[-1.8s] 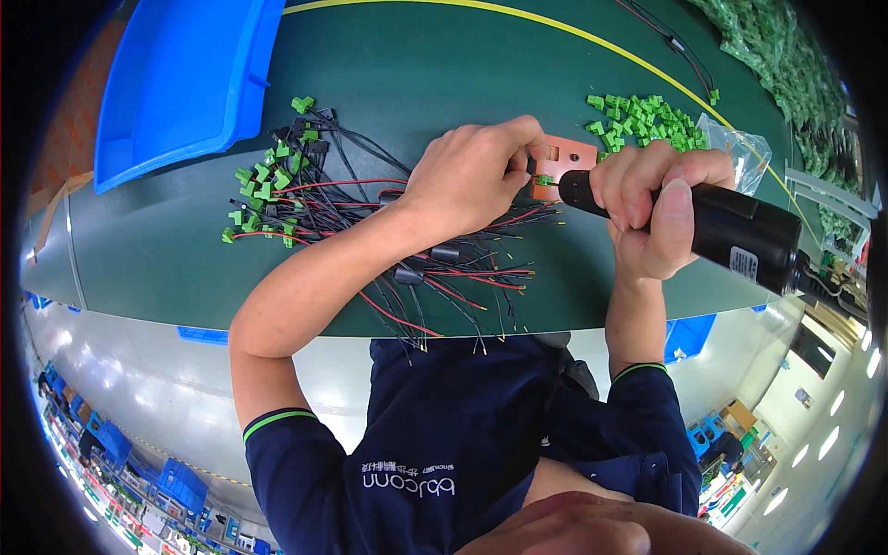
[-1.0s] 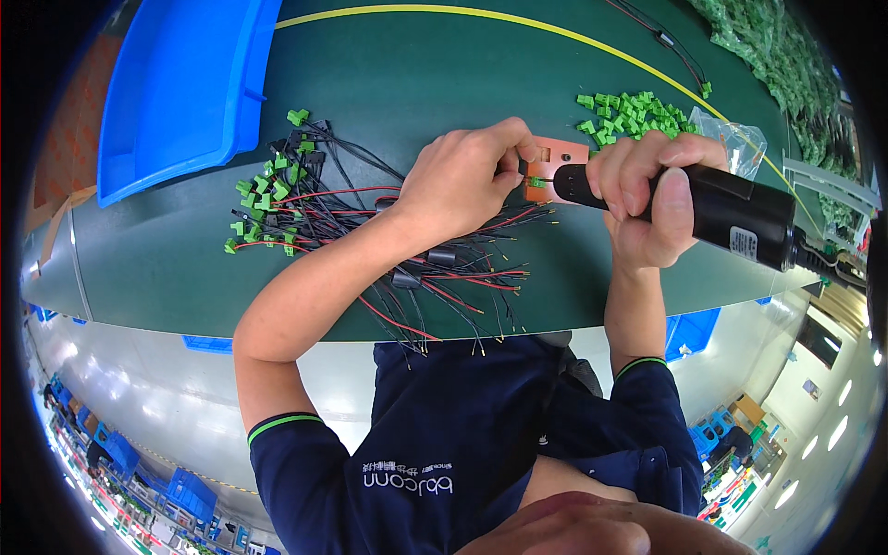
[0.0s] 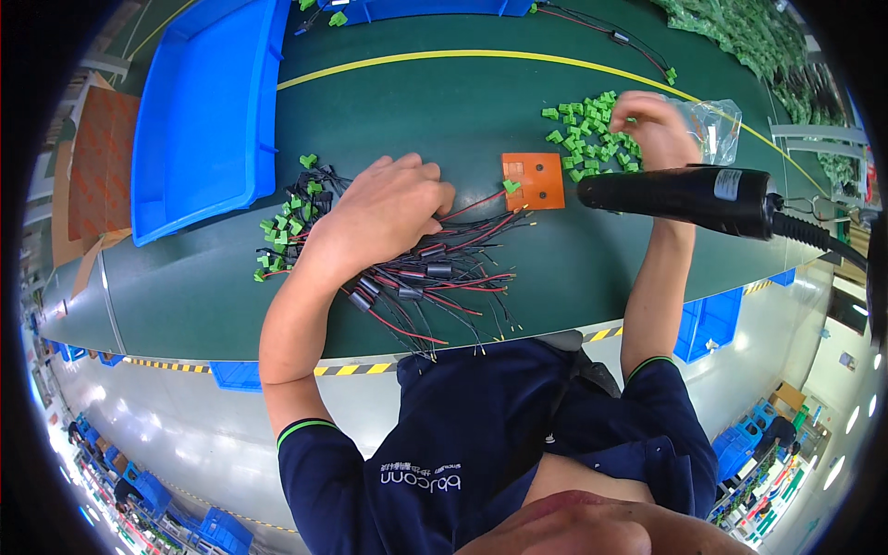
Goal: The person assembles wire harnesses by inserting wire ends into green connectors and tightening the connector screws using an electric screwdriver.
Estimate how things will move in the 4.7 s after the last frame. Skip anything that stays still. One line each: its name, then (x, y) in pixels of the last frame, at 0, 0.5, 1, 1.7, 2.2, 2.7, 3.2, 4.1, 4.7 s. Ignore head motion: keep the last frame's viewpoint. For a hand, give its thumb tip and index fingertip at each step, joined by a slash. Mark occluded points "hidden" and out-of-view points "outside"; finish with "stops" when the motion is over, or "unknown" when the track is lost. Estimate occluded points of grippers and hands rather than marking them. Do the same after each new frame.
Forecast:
red and black wire harness: (455, 212) (416, 184) (399, 137) stops
red and black wire harness: hidden hidden (440, 233) (471, 168) (491, 181) (492, 187) (483, 178) (487, 191) (502, 202)
green connector: hidden hidden (613, 115) (535, 166) (532, 166) (524, 178) (523, 174) (535, 170) (538, 174)
left hand: (428, 223)/(436, 200) (405, 196)/(420, 174) (417, 236)/(429, 221) (473, 181)/(469, 188) (489, 183)/(493, 187) (490, 178)/(494, 184) (475, 188)/(475, 178) (479, 197)/(470, 189) (497, 205)/(488, 205)
right hand: (630, 146)/(625, 101) (571, 133)/(567, 118) (618, 126)/(614, 101) (541, 173)/(524, 152) (534, 174)/(521, 153) (507, 191)/(508, 176) (513, 185)/(513, 172) (524, 188)/(521, 177) (527, 195)/(518, 183)

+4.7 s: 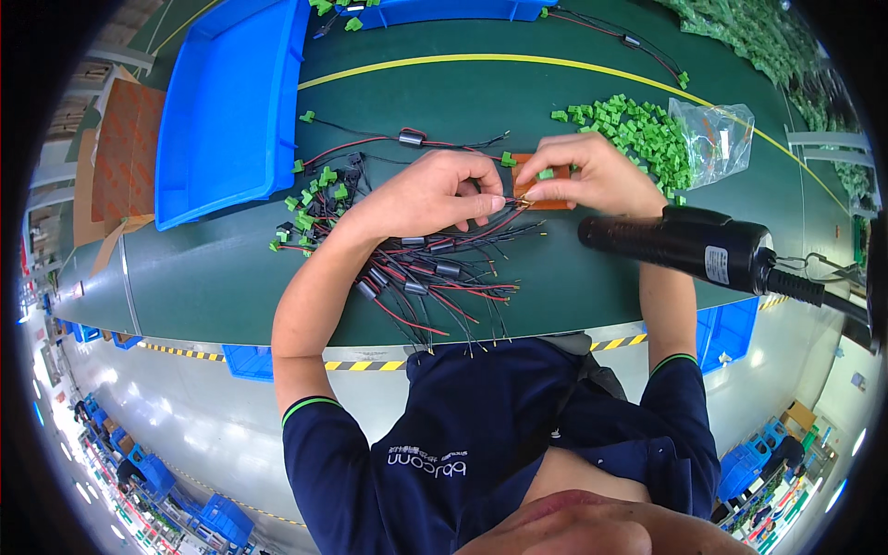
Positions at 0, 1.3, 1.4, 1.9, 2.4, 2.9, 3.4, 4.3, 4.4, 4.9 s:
black electric screwdriver: (680, 244) (680, 244) (680, 244) (680, 244) (680, 244) (680, 244) (695, 240) (645, 179) (642, 178) (636, 172)
red and black wire harness: (509, 201) (506, 174) (507, 173) (508, 174) (510, 181) (511, 195) (515, 195) stops
green connector: (545, 175) (532, 160) (531, 167) (525, 169) (523, 179) (521, 194) stops
left hand: (504, 204)/(495, 204) (501, 175)/(499, 181) (500, 175)/(496, 179) (499, 180)/(494, 181) (504, 183)/(496, 188) (507, 194)/(498, 193) stops
right hand: (534, 195)/(526, 183) (535, 173)/(523, 148) (533, 178)/(519, 156) (530, 179)/(530, 158) (535, 184)/(532, 168) (535, 204)/(533, 188) (642, 254)/(691, 149) (588, 164)/(611, 140) (574, 164)/(600, 144) (567, 162)/(592, 141)

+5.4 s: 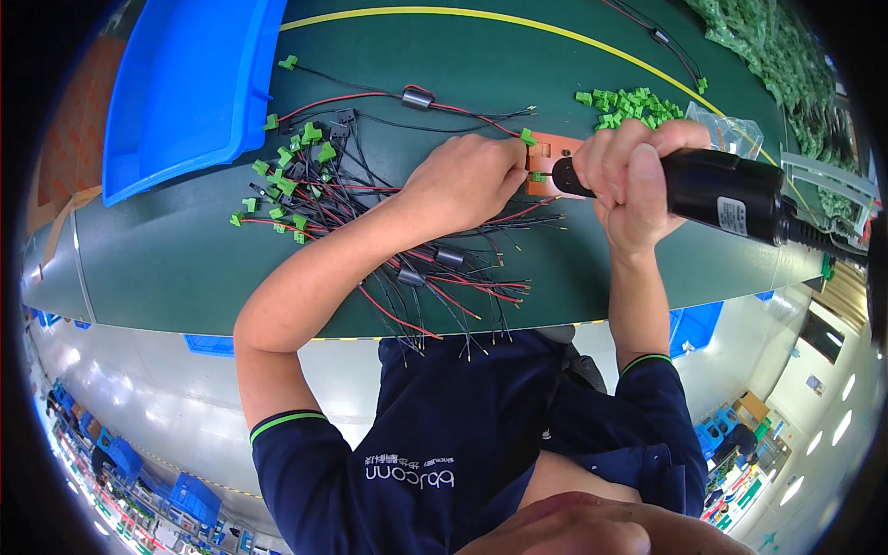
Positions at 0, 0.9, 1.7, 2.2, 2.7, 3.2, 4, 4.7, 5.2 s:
black electric screwdriver: (687, 185) (717, 168) stops
red and black wire harness: (527, 176) (503, 141) (404, 142) stops
red and black wire harness: hidden (448, 226) (448, 226) (459, 202) (447, 206) (451, 202) (520, 182) (540, 163) (534, 174)
green connector: (537, 178) (524, 131) (500, 79) stops
green connector: hidden hidden hidden hidden (653, 136) (653, 127) (570, 149) (559, 161) (556, 163)
left hand: (517, 173)/(510, 168) (502, 139)/(491, 142) (415, 208)/(426, 185) (421, 205)/(432, 193) (337, 233)/(348, 216) (377, 230)/(377, 190) (511, 191)/(501, 179) (529, 172)/(535, 172) (530, 185)/(530, 182)
right hand: (624, 152)/(663, 127) (709, 160)/(688, 113) (604, 170)/(606, 157) (647, 143)/(653, 133) (641, 133)/(649, 121) (638, 128)/(648, 112) (570, 153)/(562, 134) (558, 169)/(560, 149) (558, 172)/(559, 150)

